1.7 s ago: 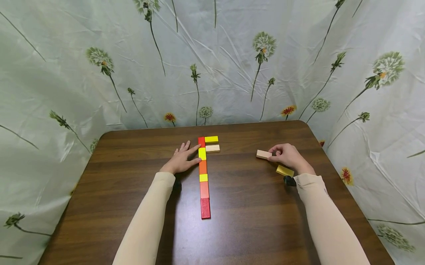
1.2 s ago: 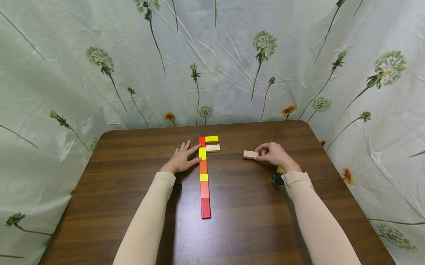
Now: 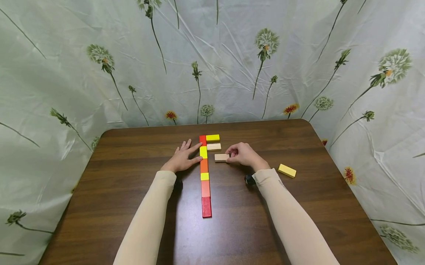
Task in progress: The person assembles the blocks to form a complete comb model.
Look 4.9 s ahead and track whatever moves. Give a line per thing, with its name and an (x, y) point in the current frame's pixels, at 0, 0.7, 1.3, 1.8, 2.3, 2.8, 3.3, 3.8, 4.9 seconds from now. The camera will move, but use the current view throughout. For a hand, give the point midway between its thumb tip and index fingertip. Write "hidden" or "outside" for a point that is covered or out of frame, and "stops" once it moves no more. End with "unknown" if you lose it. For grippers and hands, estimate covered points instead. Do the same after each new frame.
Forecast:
right hand: (225, 159) (219, 159) (217, 159) (217, 159) (219, 158) (239, 154) (270, 159) (285, 172) (292, 176)

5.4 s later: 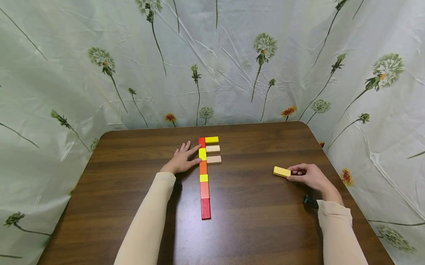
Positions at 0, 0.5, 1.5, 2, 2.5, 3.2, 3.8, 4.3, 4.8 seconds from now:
light yellow block: (282, 172) (267, 169) (232, 168) (222, 169) (217, 170) stops
right hand: (287, 175) (272, 171) (237, 170) (226, 171) (221, 172) stops

